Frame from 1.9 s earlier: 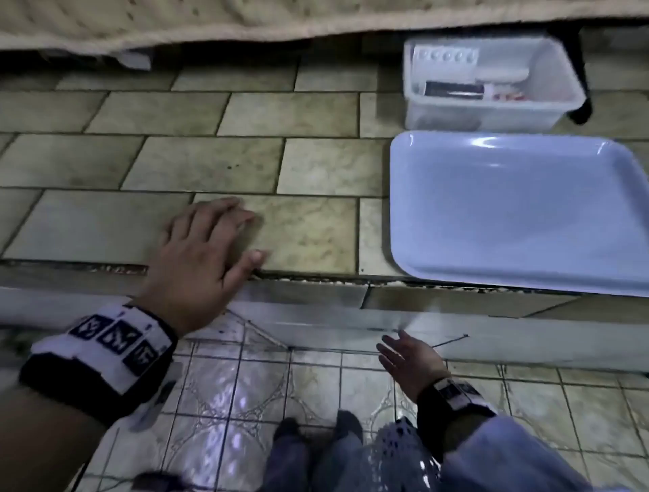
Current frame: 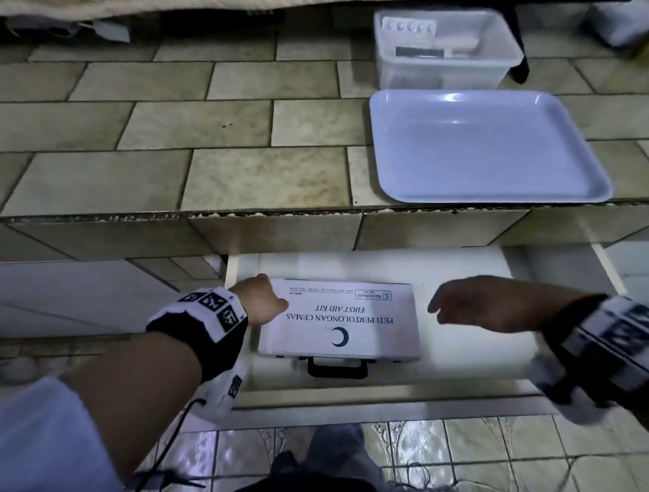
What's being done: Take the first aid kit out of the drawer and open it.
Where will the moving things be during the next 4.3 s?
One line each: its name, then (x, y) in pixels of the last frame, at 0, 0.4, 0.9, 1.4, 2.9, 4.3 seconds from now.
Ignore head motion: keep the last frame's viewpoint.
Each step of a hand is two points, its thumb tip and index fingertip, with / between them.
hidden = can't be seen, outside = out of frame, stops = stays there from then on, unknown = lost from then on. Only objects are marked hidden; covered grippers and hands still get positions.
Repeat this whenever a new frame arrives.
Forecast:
white drawer: (431, 340) (431, 340) (431, 340) (431, 340) (418, 305) hidden
white first aid kit case: (340, 321) (334, 316) (337, 319) (235, 191) (210, 115) (238, 48)
left hand: (284, 301)/(266, 300) (274, 318)/(271, 323) (251, 303)/(244, 317) (78, 148)/(75, 186) (233, 407)/(226, 387) (170, 74)/(174, 90)
right hand: (422, 329)/(423, 320) (411, 326)/(416, 329) (430, 319)/(456, 335) (357, 164)/(389, 155) (419, 343)/(426, 329) (313, 48)/(316, 61)

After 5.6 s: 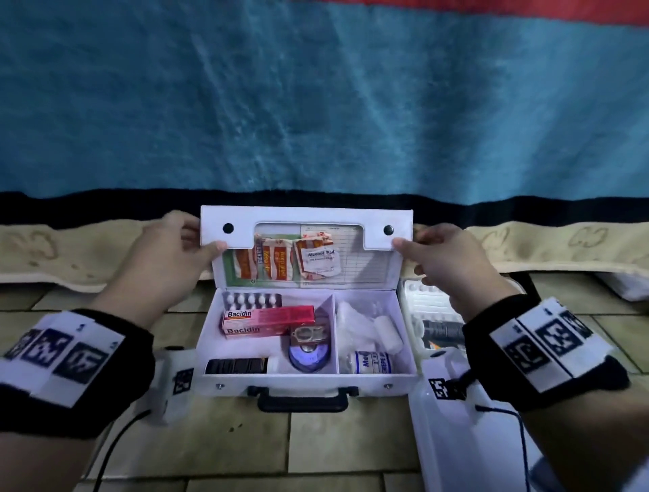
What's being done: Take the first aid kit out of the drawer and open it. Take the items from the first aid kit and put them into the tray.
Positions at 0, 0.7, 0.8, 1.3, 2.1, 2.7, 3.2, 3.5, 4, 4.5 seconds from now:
clear plastic lid: (438, 314) (438, 314) (438, 314) (482, 317) (558, 267) outside (524, 362) (506, 372) hidden hidden
white plastic container of supplies: (438, 325) (438, 325) (438, 325) (438, 325) (479, 329) (487, 328) (515, 300) (485, 321) (481, 331) (481, 331)
left hand: (224, 241)/(208, 229) (238, 233)/(213, 213) (283, 240)/(266, 226) (391, 321)/(384, 312) (435, 373)/(435, 368) (450, 354)/(468, 353) (473, 333)/(494, 331) (445, 336)/(460, 339) (448, 344)/(450, 336) (290, 403)/(274, 389)
right hand: (390, 234)/(413, 239) (425, 336)/(418, 306) (421, 369)/(413, 326) (440, 343)/(426, 324) (606, 248)/(570, 242) outside (577, 352)/(579, 351) (530, 375)/(552, 370) (574, 380)/(578, 382) (470, 472)/(433, 407)

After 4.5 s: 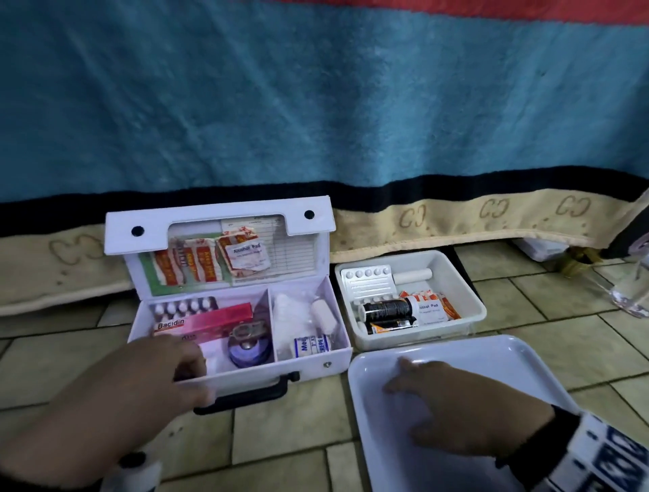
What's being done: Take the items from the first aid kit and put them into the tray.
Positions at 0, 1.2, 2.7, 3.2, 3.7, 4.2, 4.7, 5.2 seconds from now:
black tube with white cap: hidden (181, 365) hidden hidden (384, 400) stops
blue tape roll: (249, 350) (249, 350) (249, 350) (229, 356) (281, 303) (414, 384) hidden hidden
small folding scissors in packet: (248, 331) (248, 331) (248, 331) (248, 331) (248, 331) (248, 331) (248, 331) (238, 355)
left hand: (223, 395)/(205, 383) (162, 382)/(143, 394) (175, 384)/(153, 385) (171, 386)/(146, 384) (172, 384)/(151, 387) (170, 395)/(152, 393) (170, 388)/(150, 388) (172, 381)/(152, 382)
right hand: (401, 429)/(369, 378) (198, 355)/(200, 343) (261, 341)/(267, 331) (239, 335)/(236, 337) (293, 306)/(293, 309) (417, 390)/(430, 394) (254, 328)/(237, 332) (242, 337)/(240, 342)

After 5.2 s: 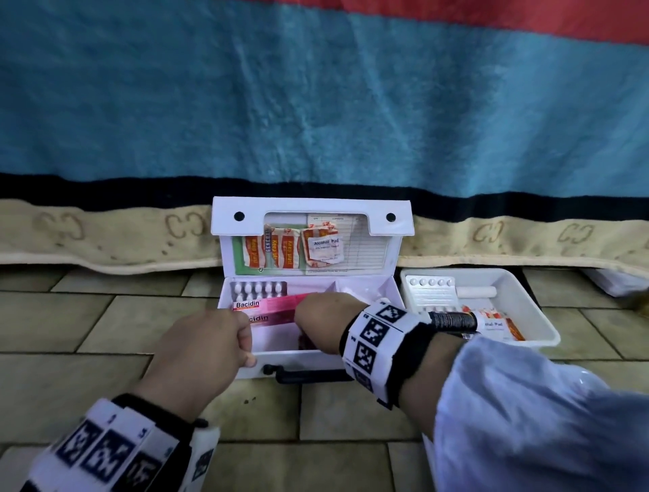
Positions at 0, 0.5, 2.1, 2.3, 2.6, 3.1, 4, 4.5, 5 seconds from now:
small folding scissors in packet: (306, 341) (368, 297) hidden hidden (482, 388) stops
pink Bacidin box: (271, 309) (271, 309) hidden (267, 322) (394, 271) (565, 381) (587, 388) stops
blister pack of oval pills: (260, 290) (260, 290) (260, 290) (260, 290) (260, 290) (260, 290) (260, 290) (258, 320) (261, 305)
left hand: (255, 353)/(242, 350) (260, 351)/(243, 351) (257, 360)/(243, 356) (255, 361)/(242, 355) (256, 359)/(245, 359) (244, 370)/(248, 355) (257, 351)/(248, 351) stops
right hand: (315, 325)/(310, 329) (369, 314)/(359, 296) unknown

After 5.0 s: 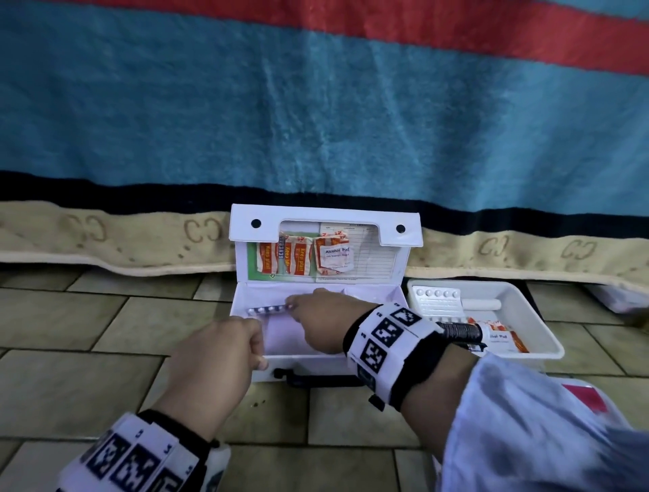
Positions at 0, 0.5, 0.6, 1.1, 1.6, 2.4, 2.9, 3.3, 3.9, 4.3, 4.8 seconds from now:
blister pack of oval pills: (272, 309) (524, 279) (591, 327) (560, 453) (544, 446) stops
crepe bandage roll with blue label: (382, 346) (382, 346) (382, 346) (382, 346) (382, 346) (381, 343) (576, 346) (630, 417) stops
small white gauze roll: (404, 328) (404, 328) (404, 328) (404, 328) (404, 328) (404, 328) (404, 328) (404, 328) (404, 328) (433, 328) (474, 328)
left hand: (265, 353)/(256, 358) (333, 357)/(334, 353) (335, 354)/(338, 359) (336, 347)/(342, 359) (333, 351)/(342, 358) (335, 347)/(339, 351) (342, 353)/(340, 355) (342, 359)/(339, 360) (333, 348)/(341, 356) (335, 348)/(338, 352) (340, 352)/(338, 354)
right hand: (311, 325)/(292, 314) (543, 305)/(544, 296) (610, 341)/(619, 343) (575, 448)/(571, 436) (523, 385)/(519, 368) (393, 337)/(375, 325) (565, 352)/(571, 338) (619, 416)/outside (426, 322)/(413, 316) (404, 339)/(393, 330) (476, 323)/(476, 316)

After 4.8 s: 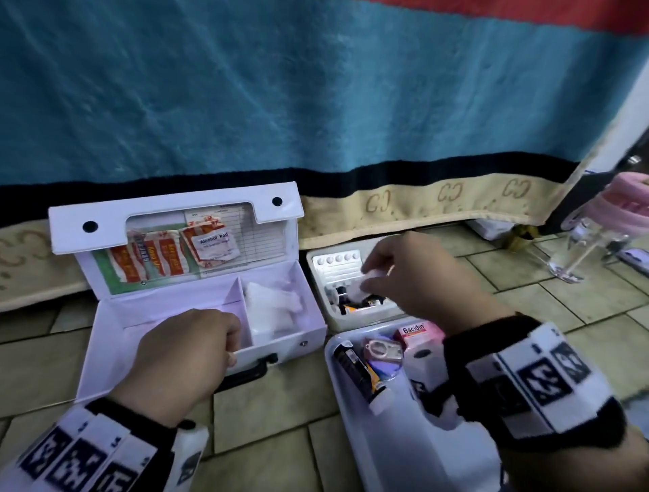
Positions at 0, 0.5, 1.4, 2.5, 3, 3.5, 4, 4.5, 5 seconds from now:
small white gauze roll: (359, 288) (460, 345) hidden hidden hidden hidden (466, 350) (466, 350) hidden
clear packet of cotton swabs: (272, 299) (272, 299) (261, 303) (429, 423) (426, 417) (423, 410) (419, 401) stops
flat white gauze pad: (270, 324) (270, 324) (270, 324) (270, 324) (258, 313) (291, 288) (414, 454) (384, 442) (389, 444)
left hand: (234, 348)/(230, 351) (234, 347)/(230, 357) (226, 340)/(236, 343) (232, 347)/(230, 352) (217, 353)/(229, 352) (232, 344)/(234, 348) (227, 350)/(229, 357) (232, 346)/(230, 358) (224, 343)/(230, 352)
right hand: (361, 283)/(360, 276) (470, 350)/(478, 348) (265, 326)/(287, 324) (393, 411)/(398, 390) (269, 319)/(275, 317) (286, 307)/(279, 288) (450, 473)/(434, 482) (413, 478)/(388, 470) (283, 300)/(270, 270)

